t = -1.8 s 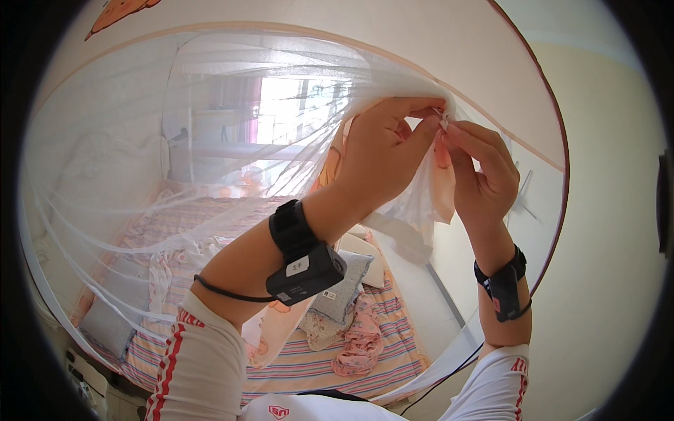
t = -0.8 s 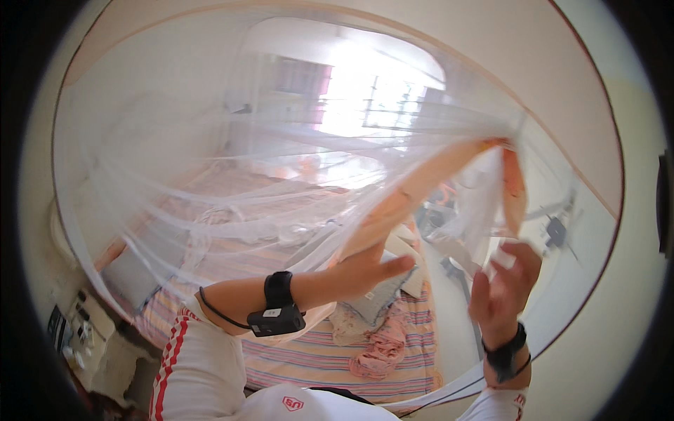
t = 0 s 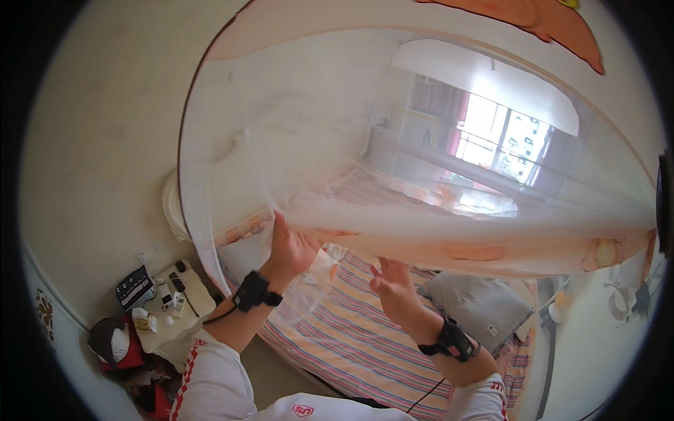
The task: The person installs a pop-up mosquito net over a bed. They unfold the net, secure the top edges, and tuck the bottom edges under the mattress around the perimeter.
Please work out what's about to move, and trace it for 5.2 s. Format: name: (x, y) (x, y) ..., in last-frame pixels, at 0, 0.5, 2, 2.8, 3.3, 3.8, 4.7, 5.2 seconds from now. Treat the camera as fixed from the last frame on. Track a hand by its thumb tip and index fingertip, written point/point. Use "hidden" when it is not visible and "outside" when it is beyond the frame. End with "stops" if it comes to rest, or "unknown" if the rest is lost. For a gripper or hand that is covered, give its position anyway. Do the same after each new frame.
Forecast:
white pop-up mosquito net with peach trim: (411, 179) (309, 119) (279, 91) (266, 65) (275, 61) (276, 58) (262, 60) (261, 61)
left hand: (273, 209)/(317, 197) (240, 139)/(264, 143) (263, 73)/(256, 73) (258, 70)/(264, 76) (272, 80)/(269, 59) (269, 79)/(266, 63) (258, 75)/(255, 68) (253, 68)/(260, 63)
right hand: (377, 280)/(379, 240) (314, 138)/(324, 130) (272, 68)/(273, 58) (273, 54)/(274, 54) (274, 66)/(273, 61) (266, 74)/(264, 66) (263, 63)/(257, 60) (263, 65)/(261, 60)

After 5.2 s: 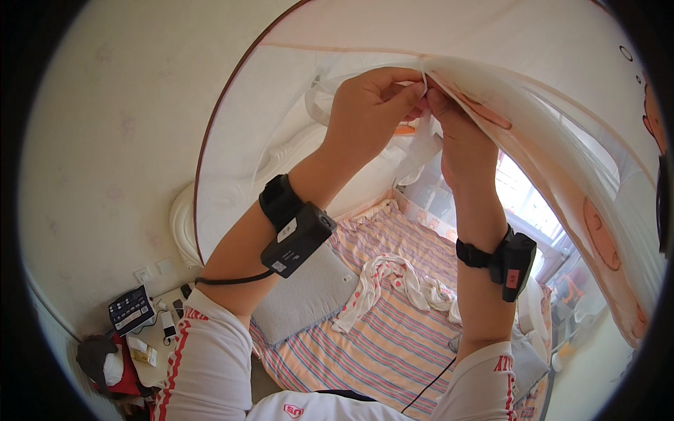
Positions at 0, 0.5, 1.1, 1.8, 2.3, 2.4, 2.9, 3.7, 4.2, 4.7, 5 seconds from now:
white pop-up mosquito net with peach trim: (448, 84) (450, 91) (444, 92) (441, 99) (243, 250) stops
gray pillow with blue frill: (305, 297) (305, 297) (305, 297) (305, 297) (305, 297) (305, 297) (305, 297) (299, 264) (326, 320) (390, 343) (390, 343)
striped sheet with mattress pad: (395, 337) (395, 337) (395, 337) (395, 337) (395, 337) (395, 337) (395, 337) (395, 337) (395, 337) (395, 337) (315, 308)
left hand: (416, 85)/(422, 79) (419, 90)/(418, 78) (428, 96)/(423, 89) (411, 91)/(414, 75) (337, 180)/(342, 163) (300, 227)/(296, 211) (283, 338)/(271, 339) (280, 309)/(286, 318) (310, 342)/(314, 341) (236, 299)/(221, 298) (229, 296)/(216, 285)
right hand: (437, 88)/(432, 76) (433, 96)/(432, 80) (425, 102)/(434, 84) (433, 124)/(445, 98) (460, 225)/(466, 206) (449, 282)/(449, 268) (383, 396)/(381, 397) (327, 333)/(322, 341) (393, 325)/(394, 328) (404, 392)/(403, 395) (324, 370)/(325, 369)

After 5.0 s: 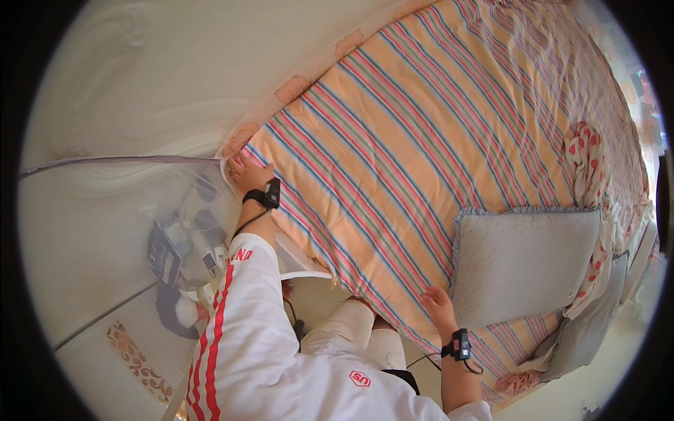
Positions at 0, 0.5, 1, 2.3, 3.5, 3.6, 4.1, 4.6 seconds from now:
striped sheet with mattress pad: (432, 158) (447, 164) (495, 134) (377, 168) (381, 150) (382, 150) (381, 150) (386, 153)
left hand: (268, 163)/(240, 152) (322, 189)/(311, 177) (380, 270)/(396, 261) (271, 196)/(250, 176) (228, 188)/(225, 177) (233, 190)/(226, 181) (251, 193)/(231, 174) (265, 179)/(256, 157)
right hand: (426, 297)/(427, 288) (384, 288)/(390, 278) (425, 171)/(424, 166) (364, 87)/(378, 76) (375, 65)/(365, 55) (375, 65)/(365, 55) (381, 65)/(373, 67) (384, 59)/(385, 60)

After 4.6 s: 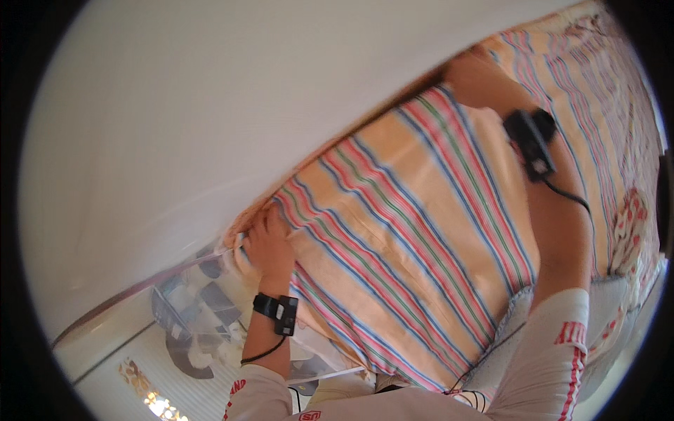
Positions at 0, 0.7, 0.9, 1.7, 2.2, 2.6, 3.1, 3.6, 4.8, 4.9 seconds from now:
striped sheet with mattress pad: (442, 210) (513, 201) (513, 195) (442, 261) (460, 351) (440, 363) (432, 333) (511, 389) stops
white charging cable: hidden hidden hidden hidden hidden hidden hidden (230, 331) (191, 372) (193, 354)
left hand: (281, 234)/(269, 207) (305, 219)/(280, 194) (306, 218)/(282, 191) (370, 314)/(366, 306) (354, 306)/(343, 303) (356, 299)/(359, 293) (353, 312)/(354, 307) (261, 301)/(254, 292) (182, 350)/(185, 353) (182, 341)/(187, 344)
right hand: (465, 85)/(462, 86) (387, 190)/(392, 156) (423, 257)/(442, 238) (418, 400)/(420, 398) (461, 396)/(456, 392) (460, 396)/(460, 392) (457, 392)/(456, 389) (434, 395)/(440, 389) (266, 359)/(270, 354) (283, 361)/(288, 357)

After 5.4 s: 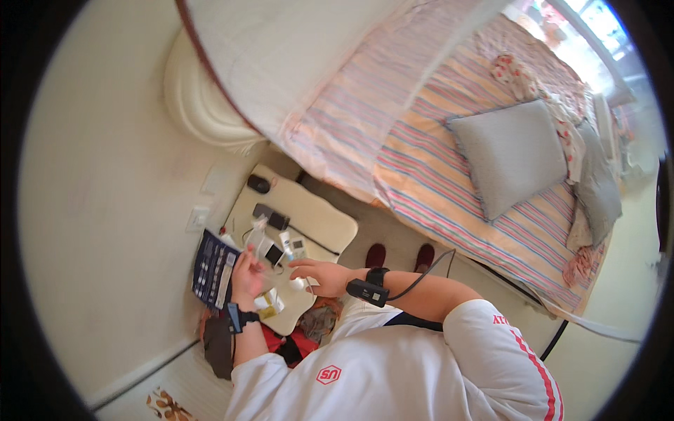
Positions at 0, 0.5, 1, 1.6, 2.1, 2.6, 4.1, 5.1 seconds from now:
white charging cable: (263, 253) (264, 234) (291, 258) hidden hidden hidden hidden hidden
left hand: (247, 254)/(251, 246) (258, 249)/(252, 247) (392, 235)/(386, 233) (528, 289)/(524, 285) (558, 339)/(555, 335) (546, 332)/(543, 333) (608, 226)/(604, 226) (609, 153)/(609, 156)
right hand: (310, 291)/(295, 279) (465, 282)/(466, 278) (464, 377)/(464, 373) (494, 396)/(493, 395) (496, 419)/(495, 417) (563, 384)/(562, 382) (625, 254)/(623, 252) (635, 135)/(633, 133)

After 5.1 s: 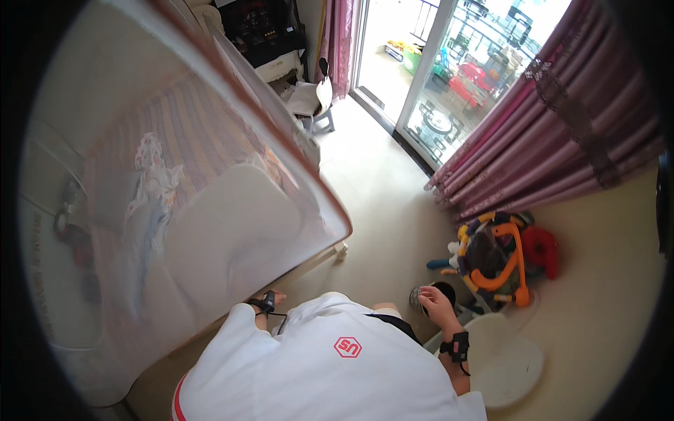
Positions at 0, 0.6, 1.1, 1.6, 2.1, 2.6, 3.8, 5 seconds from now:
white pop-up mosquito net with peach trim: (168, 189) (168, 189) (168, 189) (168, 189) (123, 133) (122, 110) (159, 134) (166, 108)
lavender fabric bed rail: (263, 100) (263, 100) (263, 100) (263, 100) (263, 100) (263, 100) (248, 84) (229, 75)
left hand: (281, 297)/(279, 300) (353, 289)/(352, 294) (337, 228)/(343, 230) (328, 190)/(323, 208) (312, 172)/(301, 183) (306, 170)/(301, 173) (321, 202)/(323, 221) (273, 177)/(279, 175)
right hand: (421, 299)/(421, 291) (418, 146)/(415, 145) (352, 101)/(346, 104) (286, 99)/(271, 104) (315, 158)/(301, 176) (309, 150)/(296, 171) (315, 138)/(306, 157) (227, 39)/(224, 40)

